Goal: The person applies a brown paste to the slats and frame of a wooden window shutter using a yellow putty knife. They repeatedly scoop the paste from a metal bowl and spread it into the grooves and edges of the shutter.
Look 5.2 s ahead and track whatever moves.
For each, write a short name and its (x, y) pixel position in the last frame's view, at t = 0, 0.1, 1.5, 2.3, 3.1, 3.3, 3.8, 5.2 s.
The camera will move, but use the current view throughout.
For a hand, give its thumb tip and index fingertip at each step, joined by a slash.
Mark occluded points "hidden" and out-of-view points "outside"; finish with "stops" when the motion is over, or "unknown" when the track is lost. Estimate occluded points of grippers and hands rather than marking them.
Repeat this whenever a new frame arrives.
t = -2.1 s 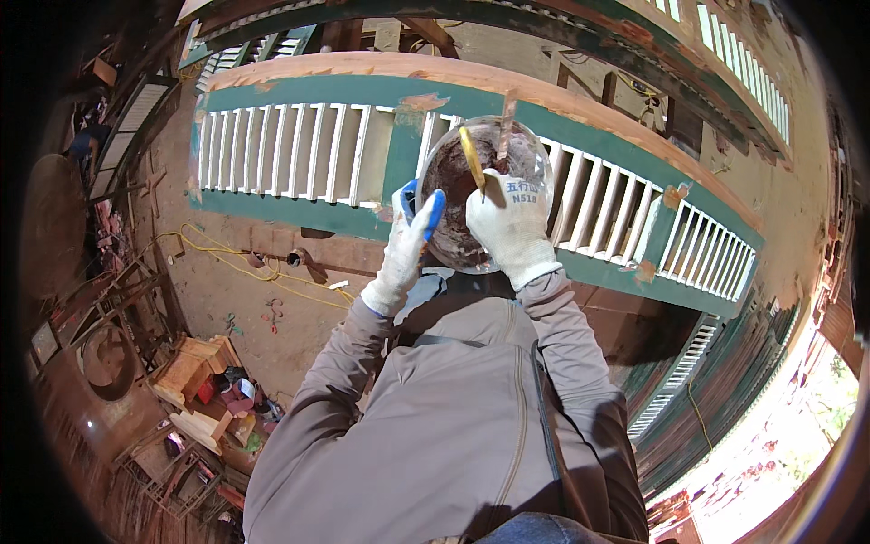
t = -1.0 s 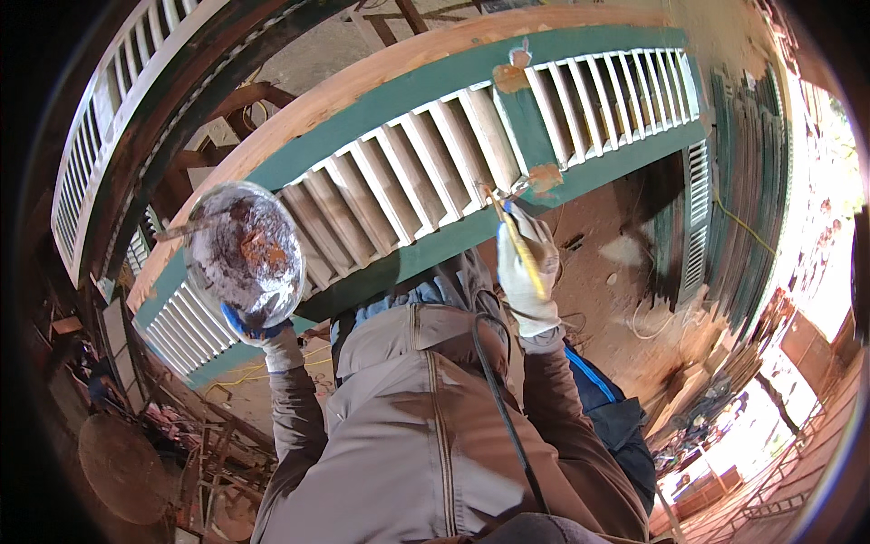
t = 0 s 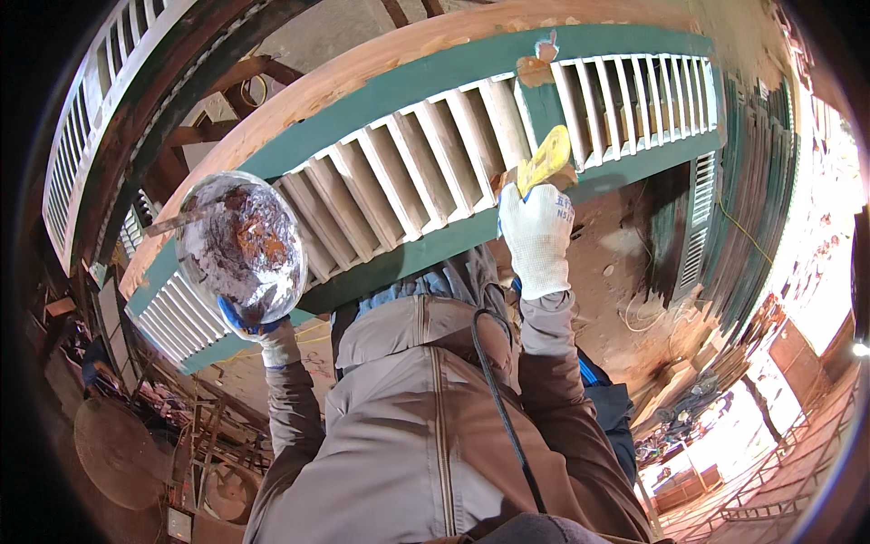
metal bowl of brown paste: (241, 249) (242, 250) (246, 239) (249, 233) (254, 233) stops
yellow-handled putty knife: (533, 166) (532, 165) (498, 243) (479, 237) (458, 206) (475, 207) (460, 220) (414, 191)
left hand: (237, 321)/(218, 293) (240, 318)/(219, 293) (249, 311)/(221, 285) (252, 298)/(225, 280) (257, 304)/(226, 283) (248, 302)/(229, 277) (250, 300)/(234, 274) (256, 304)/(232, 280)
right hand: (505, 187)/(520, 205) (503, 183)/(520, 204) (472, 234)/(476, 218) (464, 233)/(471, 226) (437, 208)/(445, 204) (453, 206)/(459, 202) (446, 215)/(451, 200) (414, 176)/(415, 145)

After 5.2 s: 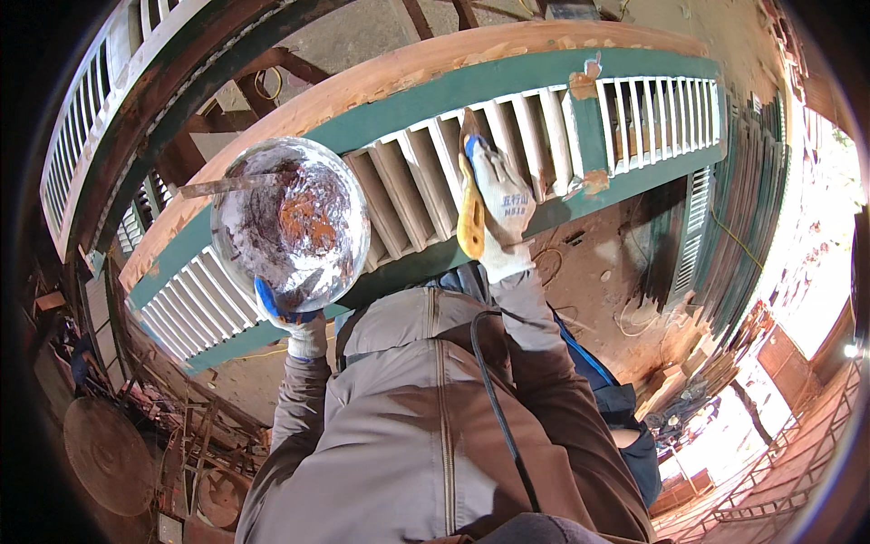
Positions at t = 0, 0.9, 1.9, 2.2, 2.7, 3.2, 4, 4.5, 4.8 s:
metal bowl of brown paste: (291, 224) (297, 217) (235, 355) (274, 378) (337, 380) (320, 373) (356, 218) (373, 191) (350, 193)
yellow-handled putty knife: (469, 188) (514, 156) (539, 193) (521, 165) (455, 171) (482, 148) (589, 169) (589, 235) (565, 238)
left hand: (286, 300)/(257, 274) (283, 289)/(260, 269) (259, 385)/(247, 361) (300, 400)/(284, 377) (360, 399)/(347, 380) (347, 394)/(330, 374) (343, 277)/(342, 254) (332, 253)/(342, 230) (312, 258)/(316, 230)
right hand: (468, 174)/(473, 144) (501, 156)/(508, 136) (515, 201)/(516, 173) (497, 177)/(489, 150) (438, 184)/(419, 164) (459, 171)/(454, 155) (570, 173)/(567, 151) (574, 233)/(578, 210) (555, 234)/(559, 210)

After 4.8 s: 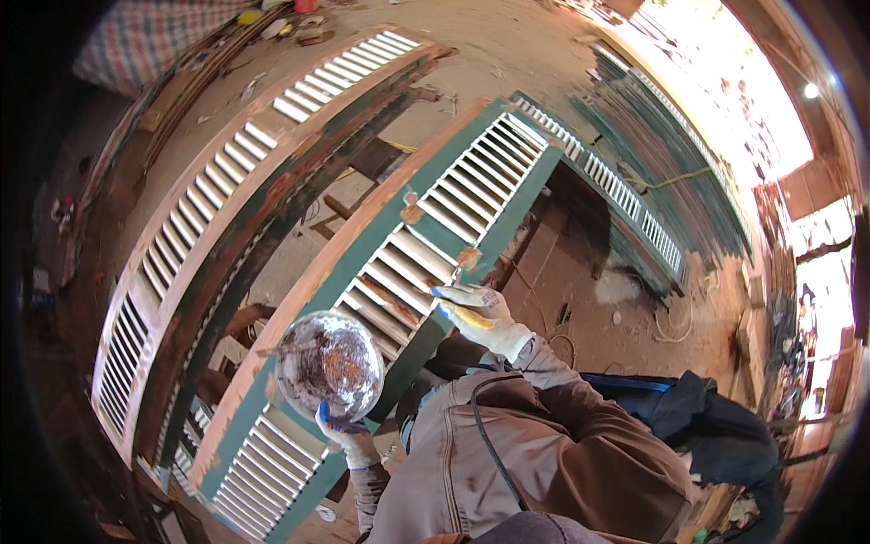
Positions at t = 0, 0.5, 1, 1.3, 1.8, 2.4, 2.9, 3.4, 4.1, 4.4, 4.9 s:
metal bowl of brown paste: (329, 366) (351, 307) (356, 260) (366, 252) (356, 264) (347, 275) (346, 278) (346, 279) (354, 270) stops
yellow-handled putty knife: (455, 307) (528, 267) (583, 229) (589, 195) (561, 193) (571, 182) (562, 184) (569, 200) (559, 215) (561, 193) (573, 179)
left hand: (322, 415)/(320, 399) (338, 362)/(336, 344) (342, 308)/(333, 298) (352, 301)/(339, 295) (345, 317)/(336, 308) (338, 322)/(327, 316) (341, 327)/(330, 321) (342, 331)/(332, 325) (348, 326)/(340, 322) (349, 328)/(343, 324) (350, 321)/(342, 313)
right hand: (446, 310)/(438, 295) (519, 264)/(515, 250) (577, 227)/(575, 218) (579, 192)/(577, 186) (560, 185)/(549, 172) (562, 177)/(560, 163) (557, 179)/(550, 164) (559, 194)/(552, 179) (553, 209)/(545, 197) (559, 188)/(548, 174) (562, 177)/(551, 165)

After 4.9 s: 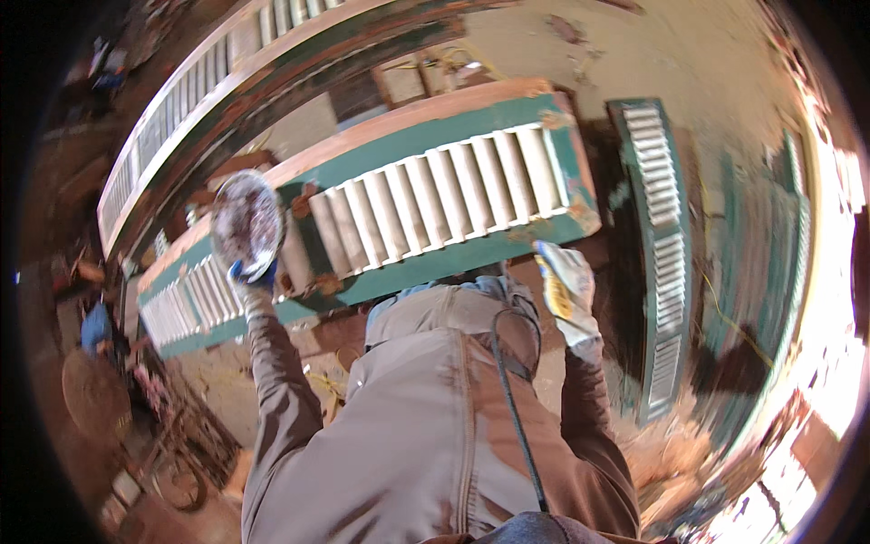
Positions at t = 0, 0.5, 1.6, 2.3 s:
metal bowl of brown paste: (247, 224) (258, 264) (257, 140) (277, 5)
yellow-handled putty knife: (551, 283) (592, 199) (665, 266) (662, 255)
left hand: (236, 262)/(247, 243) (271, 301)/(274, 284) (269, 182)/(279, 167) (316, 116)/(305, 111)
right hand: (542, 267)/(541, 242) (573, 190)/(576, 166) (664, 252)/(663, 241) (668, 245)/(666, 229)

